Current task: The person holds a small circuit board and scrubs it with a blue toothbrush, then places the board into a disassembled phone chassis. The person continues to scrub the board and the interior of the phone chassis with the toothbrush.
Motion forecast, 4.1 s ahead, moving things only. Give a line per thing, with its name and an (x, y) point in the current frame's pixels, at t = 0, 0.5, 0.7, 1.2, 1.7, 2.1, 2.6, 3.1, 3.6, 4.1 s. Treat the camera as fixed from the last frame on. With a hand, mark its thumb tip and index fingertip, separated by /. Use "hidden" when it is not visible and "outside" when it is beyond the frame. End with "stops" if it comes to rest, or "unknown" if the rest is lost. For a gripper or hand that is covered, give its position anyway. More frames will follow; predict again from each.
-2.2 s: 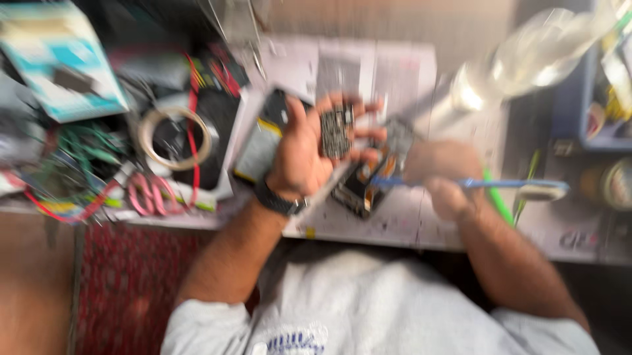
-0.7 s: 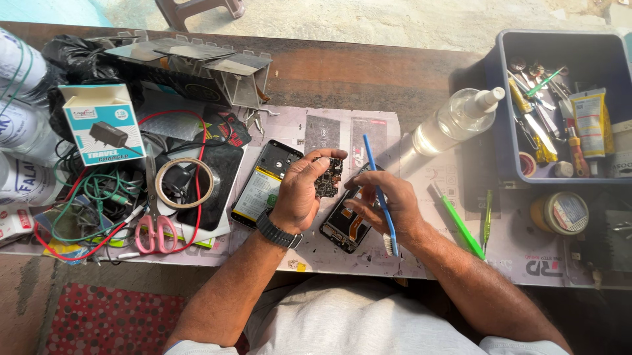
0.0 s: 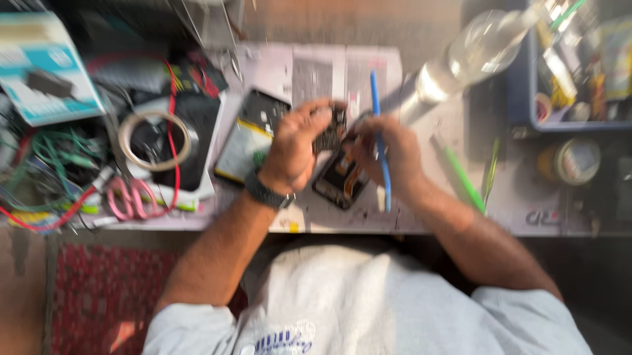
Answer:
small phone circuit board: (330, 130) (336, 142) (339, 139) (321, 150) (322, 162) (323, 161) (322, 161) (321, 156) (318, 154) (317, 152)
blue toothbrush: (381, 143) (388, 149) (390, 146) (395, 164) (416, 139) (415, 140) (416, 141) (415, 142) (398, 185) (400, 185)
left hand: (327, 117)/(342, 110) (326, 124)/(344, 114) (323, 125)/(336, 111) (294, 113)/(348, 116) (283, 115)/(361, 137) (285, 117)/(362, 138) (287, 120)/(360, 136) (283, 112)/(359, 133) (276, 107)/(351, 132) (276, 106)/(347, 134)
right hand: (341, 143)/(355, 125) (348, 152)/(367, 133) (353, 145)/(374, 133) (354, 172)/(368, 170) (377, 143)/(396, 142) (379, 144)/(397, 142) (387, 143)/(394, 136) (387, 159)/(391, 139) (370, 179)/(368, 167) (377, 178)/(373, 167)

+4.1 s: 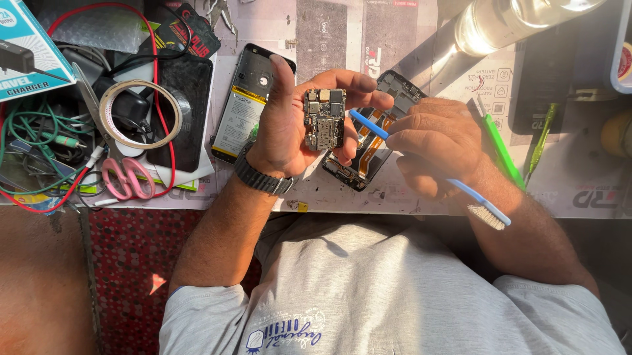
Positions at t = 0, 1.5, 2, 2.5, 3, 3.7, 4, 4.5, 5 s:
blue toothbrush: (430, 166) (415, 162) (414, 159) (438, 155) (437, 156) (415, 150) (408, 157) (398, 167) (406, 167)
left hand: (266, 62)/(365, 91) (272, 66)/(370, 94) (274, 67)/(370, 95) (271, 69)/(369, 88) (270, 67)/(368, 87) (278, 73)/(371, 92) (276, 73)/(369, 93) (277, 74)/(371, 94) (274, 70)/(368, 92)
right hand: (400, 154)/(396, 141) (375, 140)/(380, 141) (376, 133)/(381, 135) (399, 126)/(406, 119) (401, 125)/(406, 124) (375, 126)/(381, 126) (367, 139)/(374, 138) (355, 155)/(361, 148) (364, 150)/(369, 147)

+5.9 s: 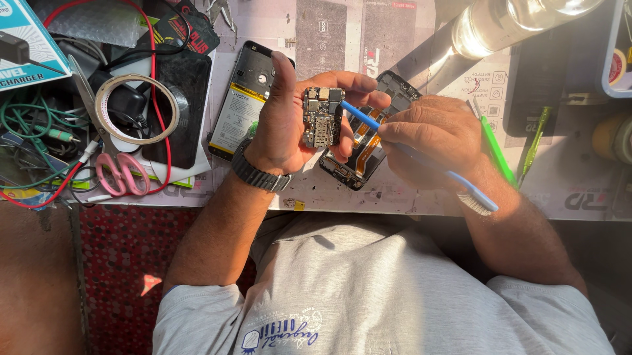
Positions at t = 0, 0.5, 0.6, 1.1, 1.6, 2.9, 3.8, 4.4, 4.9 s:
blue toothbrush: (419, 155) (415, 146) (424, 156) (421, 177) (415, 171) (409, 165) (439, 146) (450, 137) (451, 139)
left hand: (272, 61)/(370, 87) (269, 61)/(368, 85) (259, 57)/(363, 82) (253, 51)/(360, 78) (258, 52)/(364, 83) (258, 49)/(359, 86) (257, 51)/(366, 79) (255, 56)/(363, 77) (256, 57)/(364, 78)
right hand: (382, 125)/(386, 131) (373, 119)/(386, 120) (386, 133)/(389, 132) (385, 159)/(379, 159) (374, 151)/(375, 152) (371, 139)/(368, 145) (409, 120)/(409, 115) (410, 109)/(414, 104) (410, 110)/(415, 105)

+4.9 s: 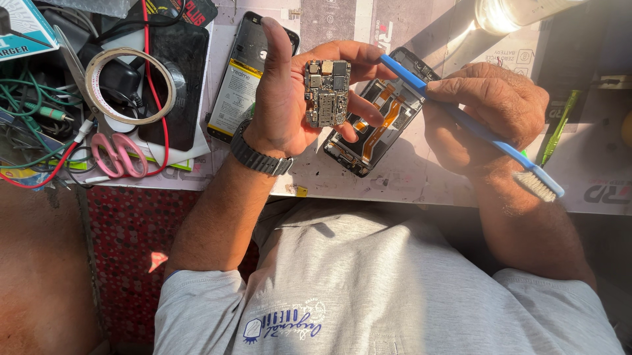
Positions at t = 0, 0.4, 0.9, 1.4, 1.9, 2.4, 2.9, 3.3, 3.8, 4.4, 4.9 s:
blue toothbrush: (472, 124) (472, 124) (449, 146) (452, 144) (435, 159) (455, 157) (451, 146) (445, 142) (441, 146) (423, 143) (451, 136)
left hand: (258, 25)/(378, 55) (258, 25)/(377, 53) (263, 27)/(377, 61) (263, 23)/(382, 59) (262, 21)/(383, 60) (258, 15)/(382, 51) (265, 22)/(382, 57) (269, 31)/(384, 58) (274, 33)/(383, 60) (285, 41)/(387, 68) (277, 38)/(388, 61)
right hand: (427, 91)/(434, 86) (428, 92)/(435, 87) (404, 123)/(404, 120) (408, 122)/(407, 121) (387, 149)/(388, 141) (409, 146)/(406, 139) (409, 126)/(406, 120) (402, 123)/(405, 118) (399, 127)/(400, 122) (376, 129)/(387, 120) (406, 111)/(414, 108)

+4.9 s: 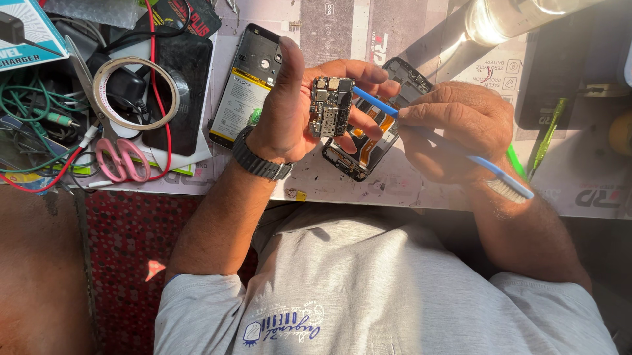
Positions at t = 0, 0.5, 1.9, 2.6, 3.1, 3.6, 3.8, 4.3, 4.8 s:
small phone circuit board: (331, 106) (329, 105) (319, 94) (326, 94) (330, 105) (326, 102) (327, 100) (335, 95) (338, 90)
blue toothbrush: (442, 142) (435, 164) (447, 151) (453, 140) (429, 152) (438, 160) (440, 161) (447, 145) (459, 135)
left hand: (277, 52)/(382, 72) (278, 49)/(378, 75) (309, 43)/(353, 67) (284, 24)/(374, 61) (279, 37)/(384, 76) (275, 33)/(378, 68) (272, 32)/(375, 66) (326, 48)/(364, 62) (327, 57)/(349, 68)
right hand: (399, 119)/(407, 116) (394, 154)/(390, 149) (405, 128)/(409, 125) (413, 116)/(421, 113) (385, 130)/(394, 129) (398, 143)/(398, 138) (394, 150)/(396, 141) (397, 126)/(411, 120) (412, 107)/(427, 105)

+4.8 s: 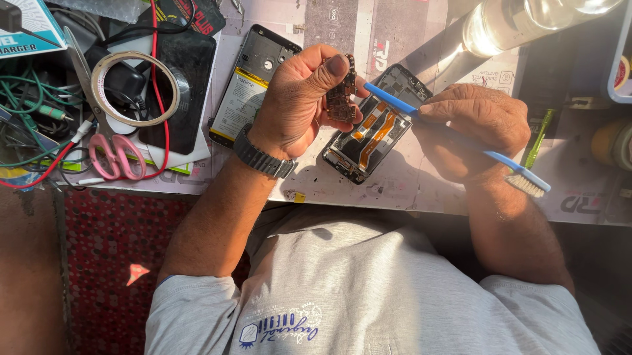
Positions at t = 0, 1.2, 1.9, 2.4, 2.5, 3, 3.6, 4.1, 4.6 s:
small phone circuit board: (342, 91) (353, 84) (355, 85) (354, 81) stops
blue toothbrush: (457, 136) (444, 139) (457, 125) (469, 117) (468, 118) (464, 125) (466, 129) (467, 130) (470, 119)
left hand: (333, 57)/(351, 71) (268, 28)/(369, 43) (270, 25)/(371, 43) (266, 23)/(366, 37) (266, 23)/(366, 38) (264, 25)/(363, 36) (265, 24)/(363, 32) stops
right hand: (413, 109)/(427, 107) (400, 130)/(405, 119) (418, 99)/(431, 95) (433, 91)/(446, 84) (432, 92)/(443, 84) (429, 93)/(442, 91) (428, 92)/(440, 94) (429, 93)/(440, 95) (436, 83)/(448, 88)

